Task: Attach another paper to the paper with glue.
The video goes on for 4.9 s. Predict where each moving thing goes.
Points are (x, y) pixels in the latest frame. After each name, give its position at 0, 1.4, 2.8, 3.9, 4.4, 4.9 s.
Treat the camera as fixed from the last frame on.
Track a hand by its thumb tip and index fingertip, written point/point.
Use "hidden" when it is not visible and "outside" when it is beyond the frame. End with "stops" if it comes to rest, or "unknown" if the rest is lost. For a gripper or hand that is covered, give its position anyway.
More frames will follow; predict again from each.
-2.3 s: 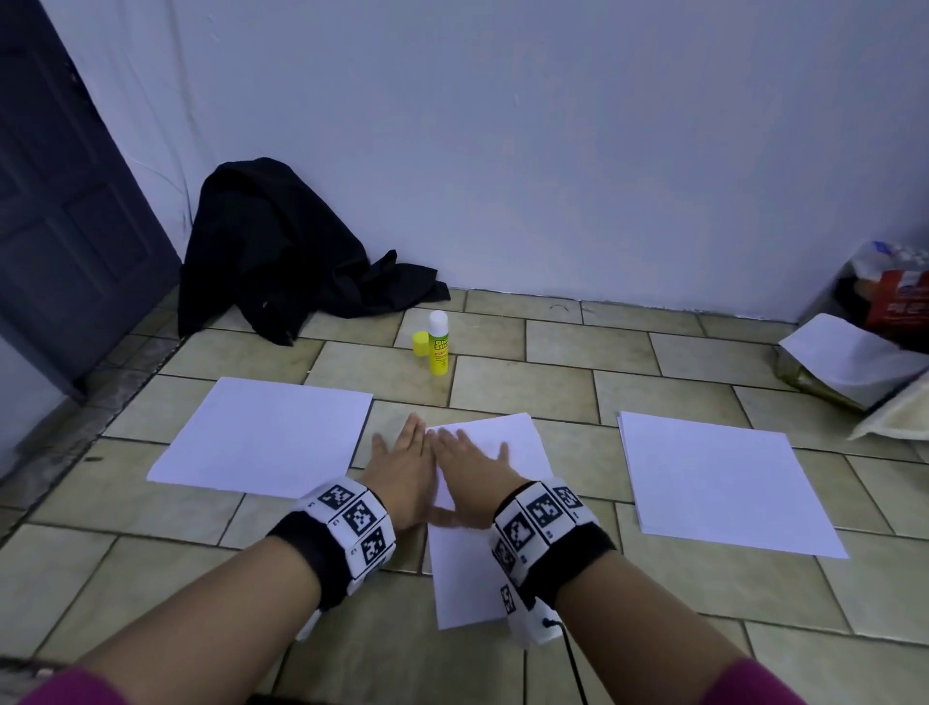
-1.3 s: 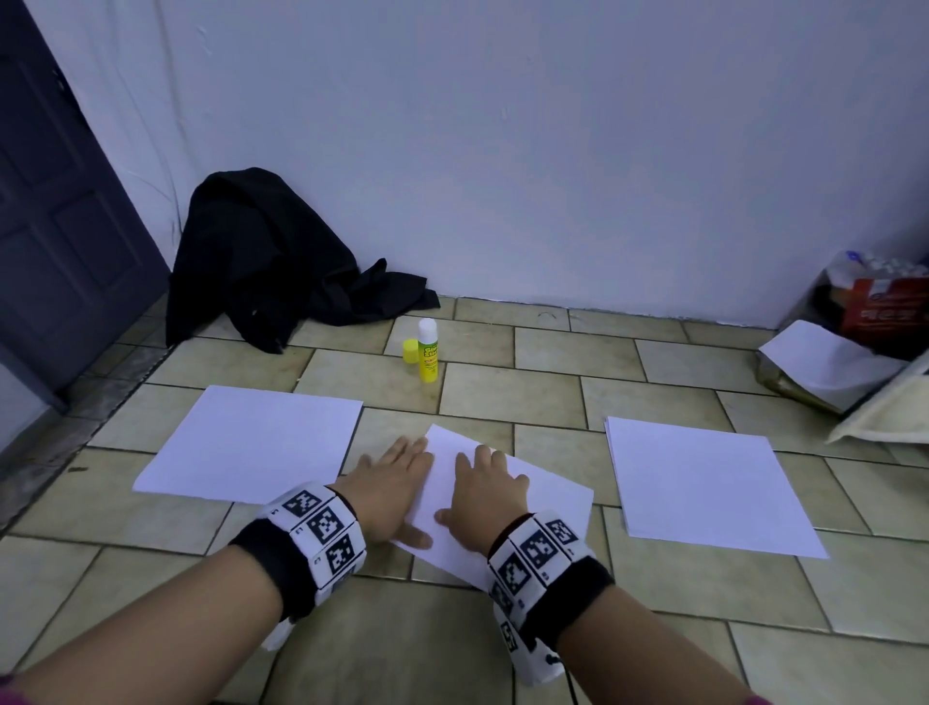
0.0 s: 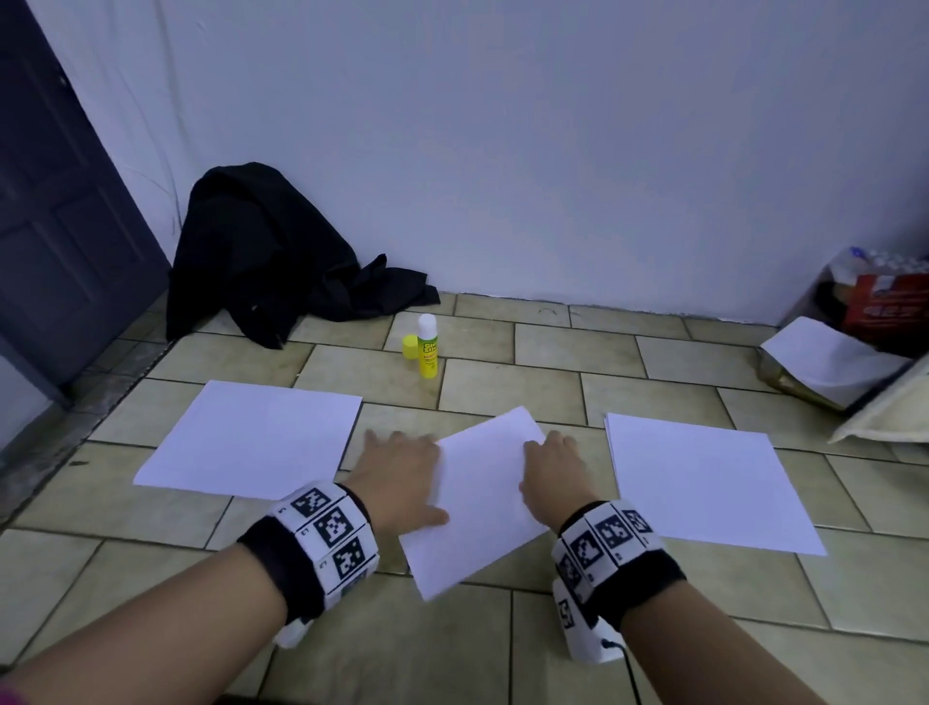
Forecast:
white paper sheet: (467, 494) (490, 497) (482, 488) (582, 350) (566, 358) (566, 360)
left hand: (452, 514)/(434, 451) (432, 507)/(411, 479) (398, 557)/(411, 424) (426, 516)/(407, 425) (420, 520)/(409, 427) (412, 522)/(408, 429)
right hand: (527, 470)/(528, 451) (471, 503)/(482, 460) (536, 510)/(556, 413) (641, 382)/(632, 352) (614, 377)/(604, 358) (609, 383)/(600, 368)

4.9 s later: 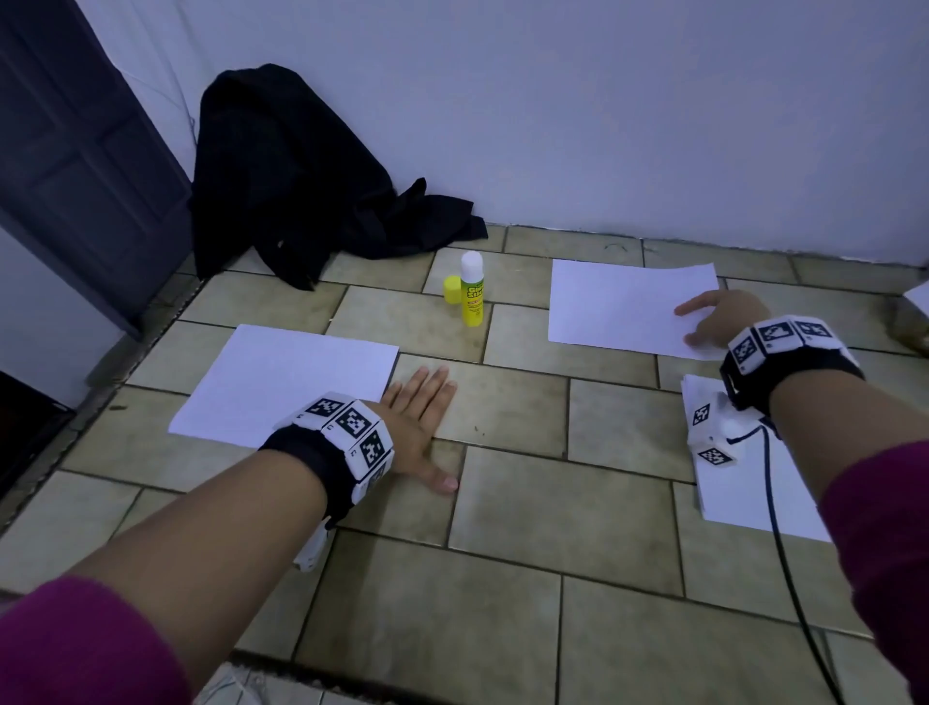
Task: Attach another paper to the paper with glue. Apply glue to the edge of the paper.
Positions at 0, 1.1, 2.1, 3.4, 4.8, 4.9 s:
white paper sheet: (287, 384) (287, 384) (290, 373) (508, 450) stops
yellow glue stick: (472, 288) (472, 288) (472, 288) (472, 288) (607, 363) (603, 360)
left hand: (452, 487)/(450, 384) (454, 478)/(452, 383) (307, 378)/(300, 380) (498, 492)/(524, 414) (562, 488)/(567, 393) (563, 487)/(565, 391)
right hand: (689, 337)/(678, 319) (639, 562)/(717, 428) (639, 559)/(715, 427) (491, 309)/(508, 284) (594, 373)/(605, 355) (590, 371)/(602, 352)

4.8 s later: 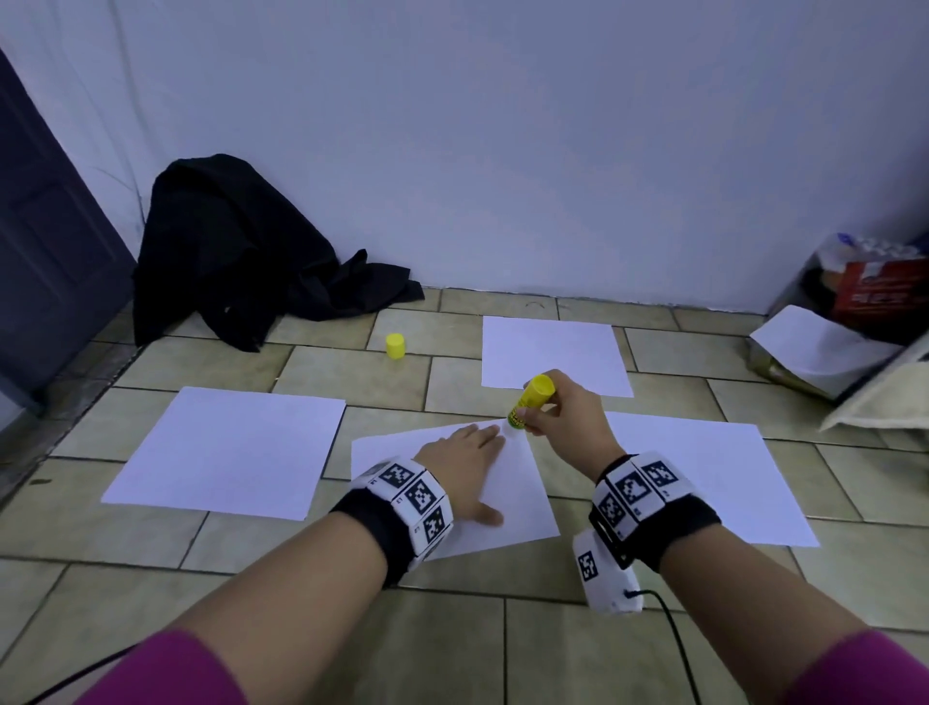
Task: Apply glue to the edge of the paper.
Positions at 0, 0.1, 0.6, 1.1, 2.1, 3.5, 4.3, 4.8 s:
white paper sheet: (454, 486) (454, 485) (454, 484) (455, 492) (476, 501) (476, 480) (453, 495) (454, 494)
yellow glue stick: (530, 401) (526, 399) (534, 438) (556, 486) (501, 385) (595, 449) (520, 387) (561, 440)
left hand: (500, 518)/(500, 431) (501, 516)/(498, 429) (502, 517)/(497, 427) (462, 469)/(505, 443) (482, 504)/(456, 456) (456, 493)/(430, 442) (469, 509)/(483, 458) (471, 510)/(489, 456)
right hand: (520, 411)/(528, 394) (517, 409)/(525, 392) (524, 448)/(531, 430) (547, 500)/(548, 479) (492, 387)/(505, 375) (587, 455)/(600, 448) (513, 391)/(525, 373) (552, 447)/(564, 431)

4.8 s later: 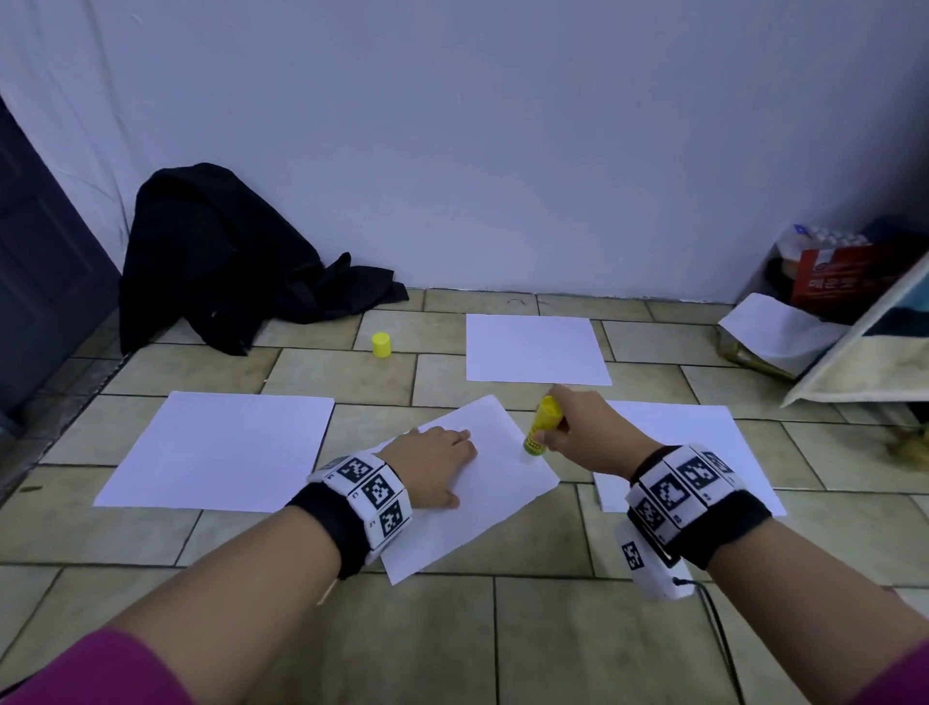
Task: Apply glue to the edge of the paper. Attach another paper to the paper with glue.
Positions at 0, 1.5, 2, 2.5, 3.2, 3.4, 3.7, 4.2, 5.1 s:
white paper sheet: (443, 483) (470, 496) (479, 498) (479, 497) (457, 475) stops
yellow glue stick: (543, 424) (475, 392) (564, 460) (639, 361) (422, 352) (405, 350) (397, 355) stops
left hand: (460, 497)/(475, 445) (442, 484)/(443, 442) (431, 482)/(451, 436) (421, 495)/(424, 435) (422, 517)/(398, 439) (412, 542)/(402, 436) (399, 550)/(402, 436) (404, 513)/(400, 433) (417, 530)/(410, 435)
right hand: (534, 432)/(545, 417) (470, 396)/(481, 379) (556, 470)/(561, 453) (638, 360)/(643, 364) (411, 373)/(422, 355) (403, 369)/(407, 350) (397, 373)/(400, 348) (466, 373)/(487, 356) (623, 487)/(673, 432)

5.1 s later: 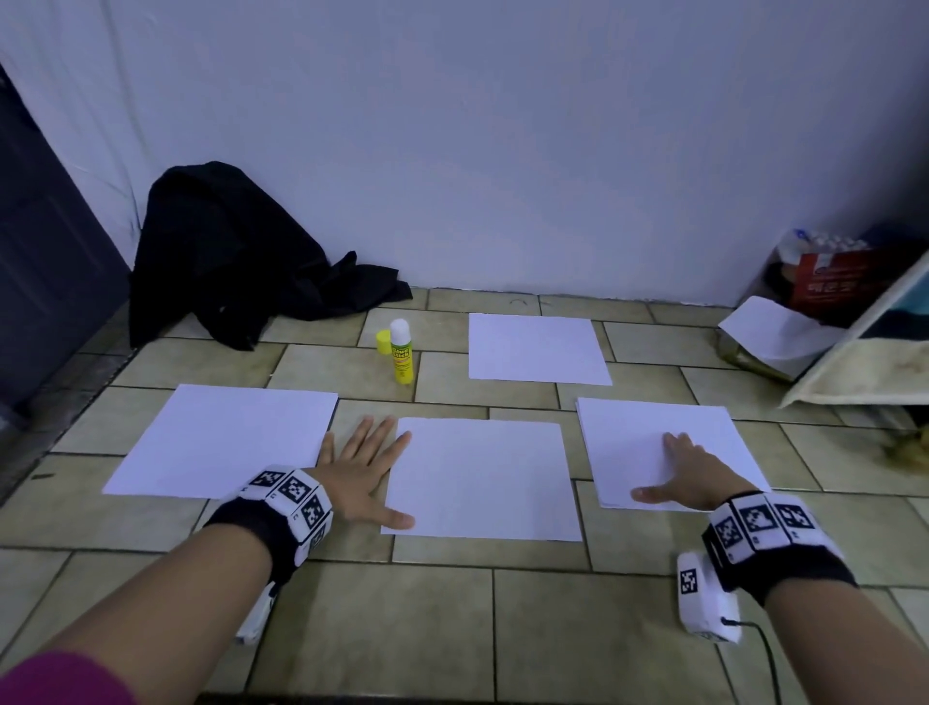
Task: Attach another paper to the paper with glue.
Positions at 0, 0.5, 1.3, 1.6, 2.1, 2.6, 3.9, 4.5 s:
white paper sheet: (666, 454) (666, 453) (569, 459) (527, 476) (526, 475) (524, 477) (492, 477) (491, 475)
right hand: (622, 485)/(672, 432) (609, 487)/(671, 434) (524, 476)/(553, 461) (463, 482)/(491, 469) (460, 511)/(508, 445) (445, 511)/(500, 442) (434, 479)/(467, 445) (432, 478)/(466, 444)

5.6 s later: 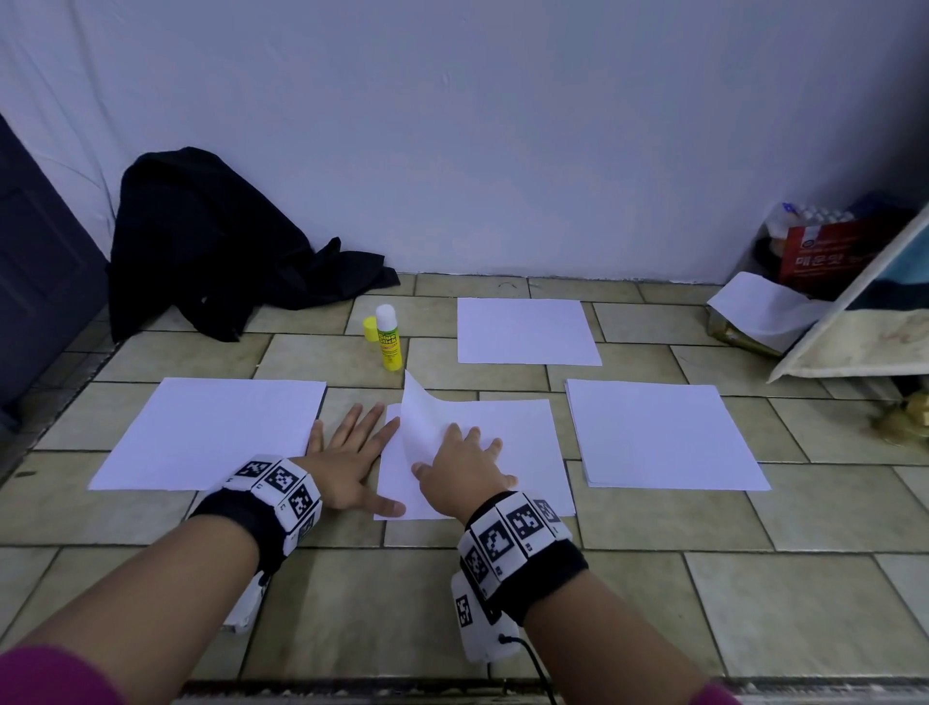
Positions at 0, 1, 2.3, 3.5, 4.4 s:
white paper sheet: (478, 458) (473, 457) (475, 458) (471, 459) (461, 492)
left hand: (411, 509)/(395, 415) (408, 535)/(377, 405) (415, 514)/(398, 407) (414, 495)/(397, 409) (414, 504)/(375, 419)
right hand: (419, 462)/(455, 425) (406, 481)/(439, 439) (428, 504)/(442, 437) (496, 460)/(533, 400) (408, 498)/(404, 427)

